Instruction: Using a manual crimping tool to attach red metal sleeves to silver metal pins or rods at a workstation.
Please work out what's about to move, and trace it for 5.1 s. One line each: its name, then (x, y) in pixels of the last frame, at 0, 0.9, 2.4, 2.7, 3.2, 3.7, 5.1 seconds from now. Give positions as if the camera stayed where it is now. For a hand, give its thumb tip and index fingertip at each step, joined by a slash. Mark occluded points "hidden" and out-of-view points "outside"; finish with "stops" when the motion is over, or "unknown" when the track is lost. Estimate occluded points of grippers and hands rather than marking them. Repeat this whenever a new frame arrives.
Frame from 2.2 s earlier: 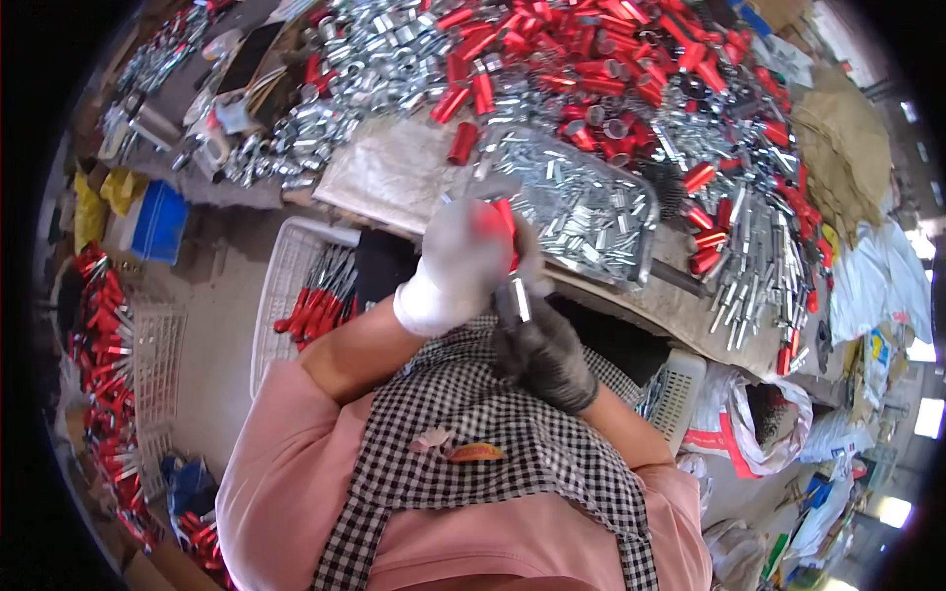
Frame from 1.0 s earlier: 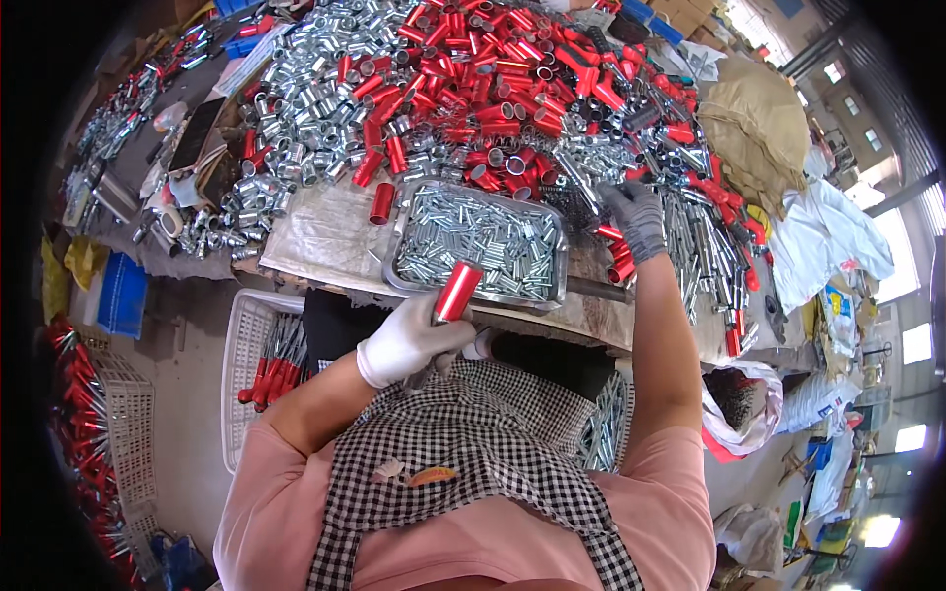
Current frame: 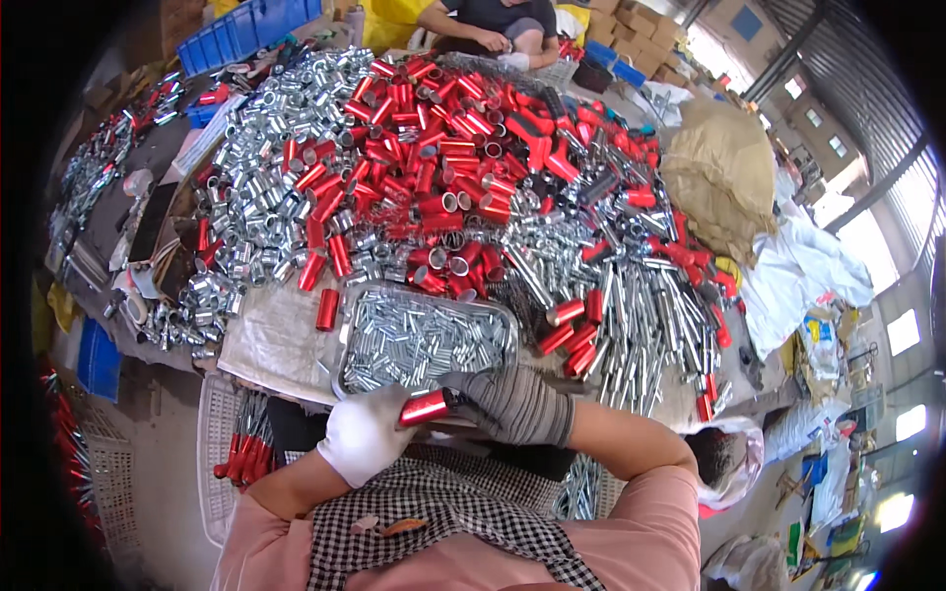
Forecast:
silver tube with red sleeve: (420, 409) (404, 410) (390, 439) (384, 424) (390, 445) (388, 427) (385, 424)
red and black pistol-grip handle: hidden (637, 258) (462, 485) (454, 478) (464, 463) (458, 449) (468, 483)
left hand: (420, 424)/(404, 408) (413, 427)/(400, 407) (359, 425)/(351, 417) (351, 411)/(347, 401) (373, 459)/(370, 441) (366, 431)/(360, 420) (348, 406)/(349, 395)
right hand: (453, 421)/(444, 374) (647, 249)/(623, 224) (441, 469)/(418, 458) (442, 465)/(413, 441) (449, 474)/(428, 438) (450, 458)/(422, 418) (456, 463)/(429, 442)

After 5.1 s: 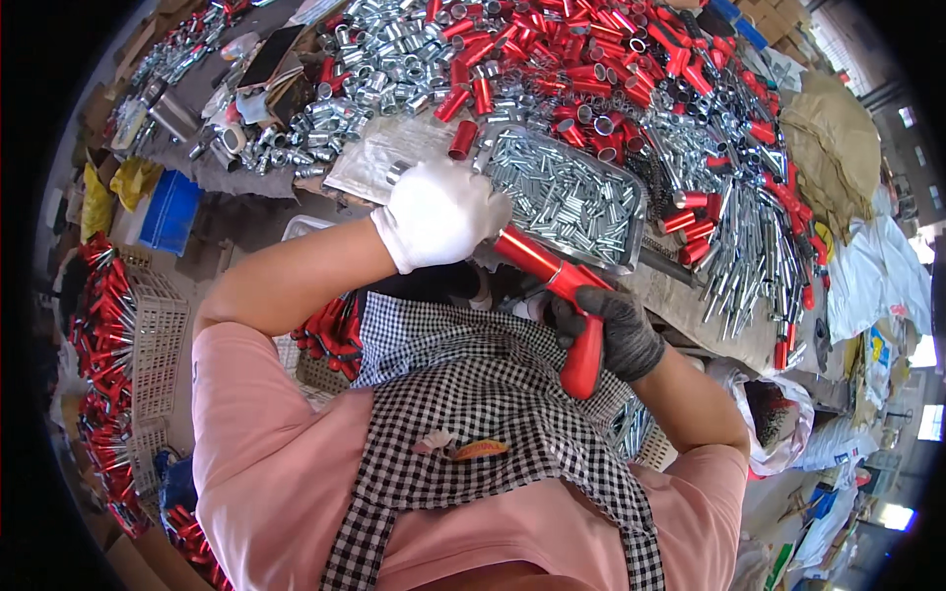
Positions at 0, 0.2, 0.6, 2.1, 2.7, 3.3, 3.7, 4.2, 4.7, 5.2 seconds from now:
silver tube with red sleeve: (514, 245) (508, 282) (500, 321) (497, 278) (495, 317) (499, 287) (504, 275) (498, 304) (502, 282) (512, 240)
left hand: (473, 225)/(478, 214) (478, 292)/(473, 279) (481, 359)/(463, 344) (475, 300)/(465, 280) (475, 349)/(462, 335) (477, 306)/(463, 287) (483, 276)/(472, 263) (470, 330)/(461, 312) (476, 293)/(470, 278) (476, 215)/(475, 206)
right hand: (588, 291)/(552, 278) (566, 321)/(556, 284) (574, 350)/(551, 326) (570, 317)/(559, 280) (572, 347)/(551, 322) (577, 328)/(557, 281) (573, 330)/(563, 278) (573, 336)/(552, 306) (567, 334)/(554, 288) (570, 302)/(536, 277)

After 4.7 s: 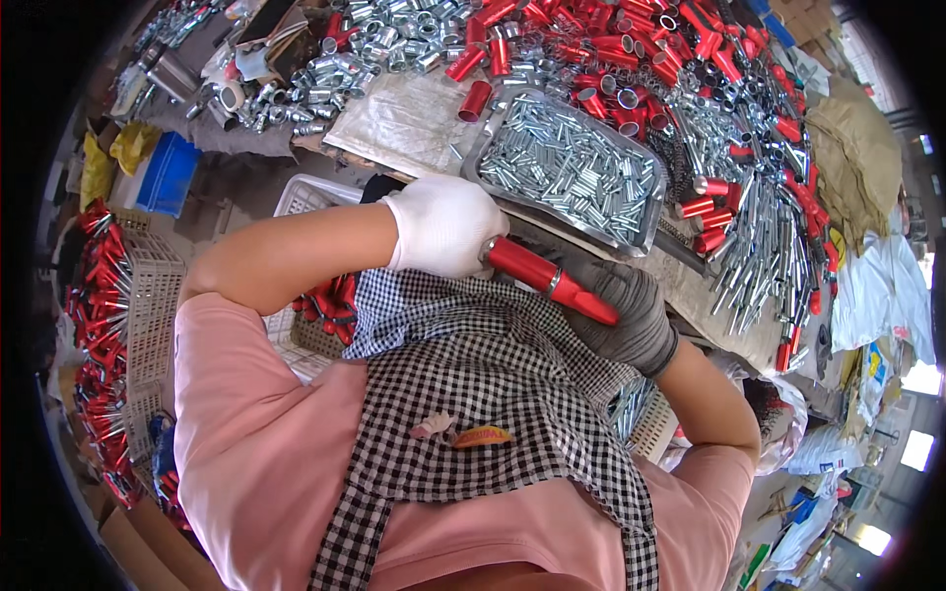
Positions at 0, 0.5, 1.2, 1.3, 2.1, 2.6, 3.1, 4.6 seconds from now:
silver tube with red sleeve: (506, 256) (519, 212) (502, 282) (510, 296) (523, 208) (499, 187) (506, 215) (492, 317)
red and black pistol-grip handle: (587, 303) (576, 312) (574, 312) (584, 304) (748, 228) (649, 169) (648, 197) (648, 197)
red and black pistol-grip handle: hidden hidden hidden hidden hidden (834, 208) (801, 186) (592, 311)
dark metal spring: hidden hidden hidden hidden (547, 198) (509, 172) (518, 210) hidden
left hand: (477, 266)/(471, 249) (481, 183)/(480, 173) (494, 315)/(489, 286) (500, 335)/(496, 312) (543, 238)/(532, 219) (515, 210)/(508, 203) (525, 240)/(512, 226) (473, 358)/(465, 335)
right hand: (571, 316)/(561, 267) (579, 285)/(542, 254) (575, 323)/(562, 274) (580, 324)/(555, 281) (751, 209)/(733, 179) (619, 198)/(647, 157) (796, 196)/(818, 192) (588, 342)/(559, 333)

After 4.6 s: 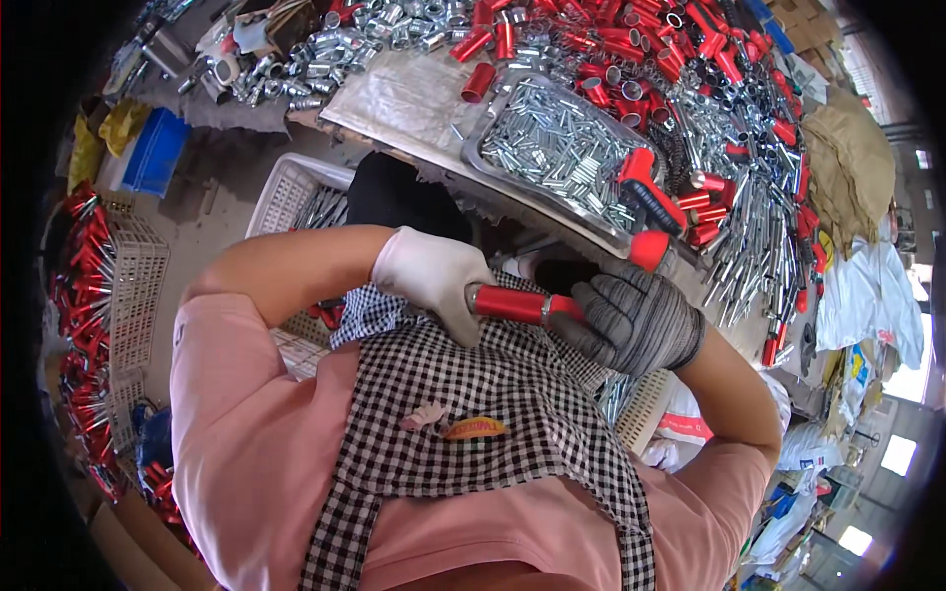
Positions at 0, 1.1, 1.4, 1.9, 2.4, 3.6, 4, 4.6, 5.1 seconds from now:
silver tube with red sleeve: (491, 300) (508, 239) (523, 204) (500, 277) (503, 285) (508, 193) (462, 136) (449, 147) (455, 145)
red and black pistol-grip handle: (599, 295) (594, 285) (545, 323) (628, 273) (592, 286) (579, 249) (559, 246) (518, 242) (509, 228)
left hand: (469, 342)/(460, 319) (482, 242)/(481, 223) (522, 163)/(511, 142) (477, 312)/(466, 294) (477, 292)/(474, 274) (480, 181)/(487, 164) (438, 138)/(455, 101) (427, 59)/(404, 102) (456, 55)/(416, 97)
right hand: (587, 329)/(559, 318) (563, 296)/(559, 254) (586, 261)/(503, 249) (594, 301)/(577, 279) (572, 305)/(565, 266) (546, 271)/(553, 223) (524, 265)/(551, 205) (505, 251)/(540, 202) (487, 256)/(486, 206)

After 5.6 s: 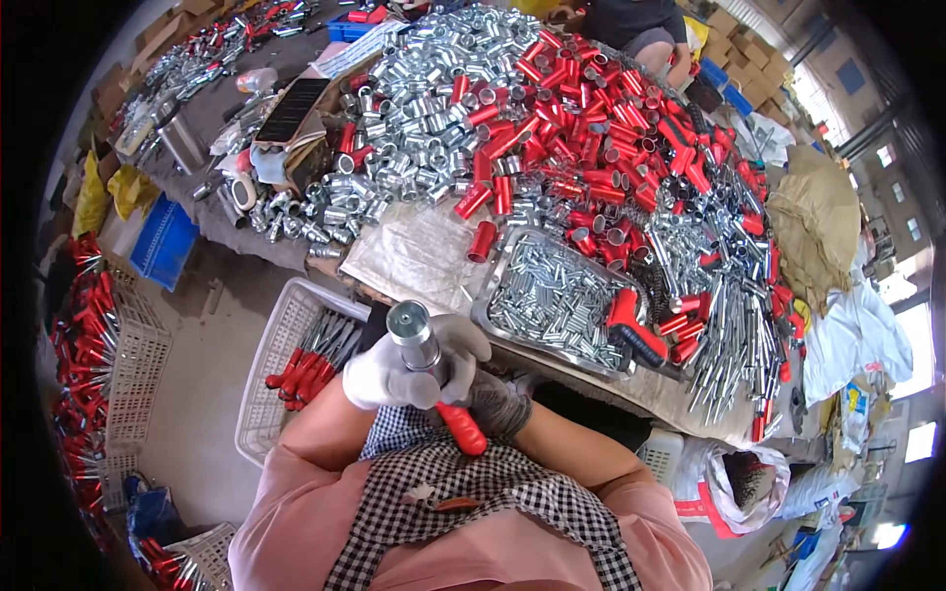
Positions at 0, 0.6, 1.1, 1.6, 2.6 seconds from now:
silver tube with red sleeve: (421, 352) (475, 345) (476, 362) (442, 370) (454, 352)
red and black pistol-grip handle: (463, 428) (427, 398) hidden hidden hidden
silver metal pin: hidden hidden (659, 254) (454, 361) (484, 336)
left hand: (423, 404)/(487, 354) (476, 363)/(481, 352) (500, 367)/(506, 338) (473, 389)/(472, 348) (471, 378)/(468, 344)
right hand: (439, 381)/(422, 373) (675, 236)/(683, 223) (662, 223)/(661, 216) (479, 363)/(455, 354) (503, 261)/(496, 228)

